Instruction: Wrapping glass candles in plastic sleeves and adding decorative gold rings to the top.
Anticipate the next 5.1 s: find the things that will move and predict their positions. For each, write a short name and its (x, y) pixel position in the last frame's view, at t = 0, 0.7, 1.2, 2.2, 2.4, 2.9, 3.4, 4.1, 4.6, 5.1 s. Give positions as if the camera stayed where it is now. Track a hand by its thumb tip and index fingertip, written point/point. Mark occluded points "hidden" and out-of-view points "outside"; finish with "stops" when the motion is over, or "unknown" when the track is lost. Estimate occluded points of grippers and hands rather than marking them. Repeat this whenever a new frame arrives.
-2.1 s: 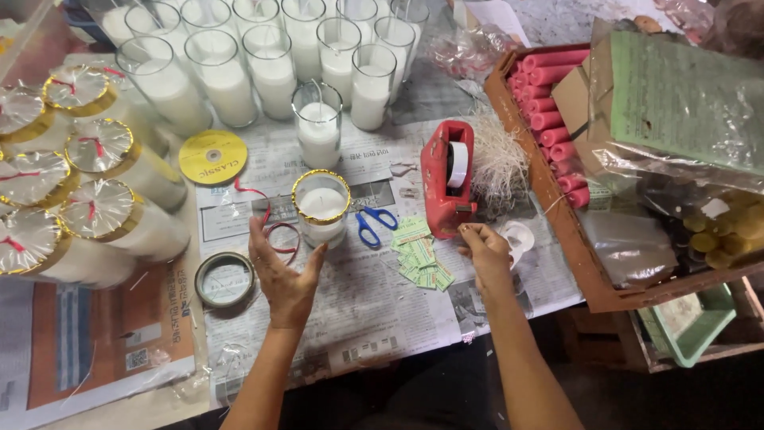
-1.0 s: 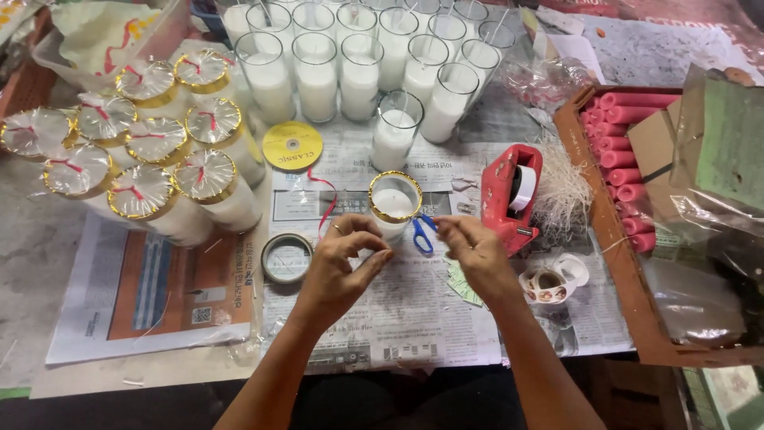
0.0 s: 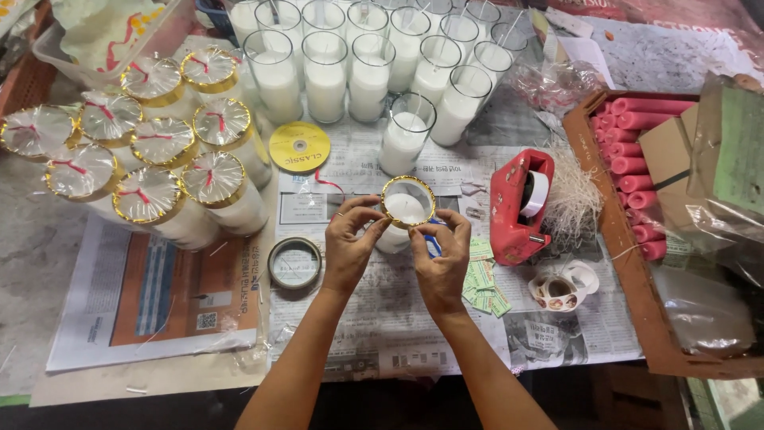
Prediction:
clear plastic sleeve: hidden hidden hidden hidden hidden hidden (688, 306) (710, 309) (690, 304) (589, 301)
left hand: (389, 218)/(385, 217) (397, 229)/(405, 226) (401, 225)/(399, 222) (366, 286)/(370, 271) (365, 289)/(368, 277) (338, 290)/(342, 279) (306, 301)/(310, 292) (319, 291)/(322, 287) (362, 302)/(366, 293) (596, 386)/(545, 280)
right hand: (412, 229)/(417, 230) (412, 233)/(409, 228) (412, 229)/(414, 229) (420, 283)/(418, 265) (429, 307)/(421, 295) (645, 288)/(634, 276) (670, 291)/(704, 283) (744, 299)/(750, 306) (747, 310)/(747, 302) (611, 268)/(601, 262)

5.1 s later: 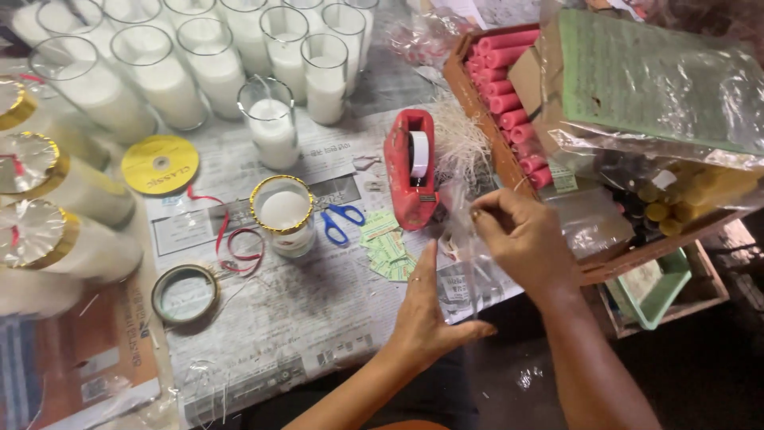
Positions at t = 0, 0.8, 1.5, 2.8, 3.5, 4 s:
clear plastic sleeve: (468, 253) (322, 304) (247, 322) (220, 303) (173, 363) (210, 318)
left hand: (490, 331)/(431, 242) (266, 281)/(270, 288) (271, 338)/(206, 314) (209, 323)/(206, 310) (167, 306)/(145, 325) (167, 322)/(181, 286)
right hand: (477, 217)/(468, 213) (414, 264)/(399, 255) (296, 312)/(303, 312) (258, 298)/(262, 283) (221, 416)/(228, 408) (272, 276)/(267, 251)

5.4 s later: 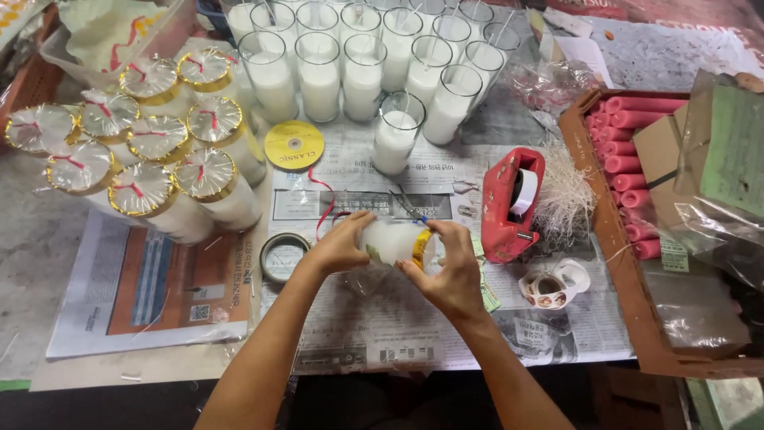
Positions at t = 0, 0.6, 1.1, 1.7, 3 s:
glass candle with gold ring: (396, 244) (375, 218) (387, 221) stops
clear plastic sleeve: (370, 258) (372, 257) (380, 247) (383, 199) (397, 215)
left hand: (364, 260)/(376, 215) (354, 194)/(356, 168) (356, 232)/(357, 228) (340, 162)/(344, 155) (479, 198)/(412, 193)
right hand: (399, 264)/(429, 221) (345, 209)/(385, 182) (409, 227)/(410, 232) (430, 187)/(425, 183) (476, 188)/(474, 185)

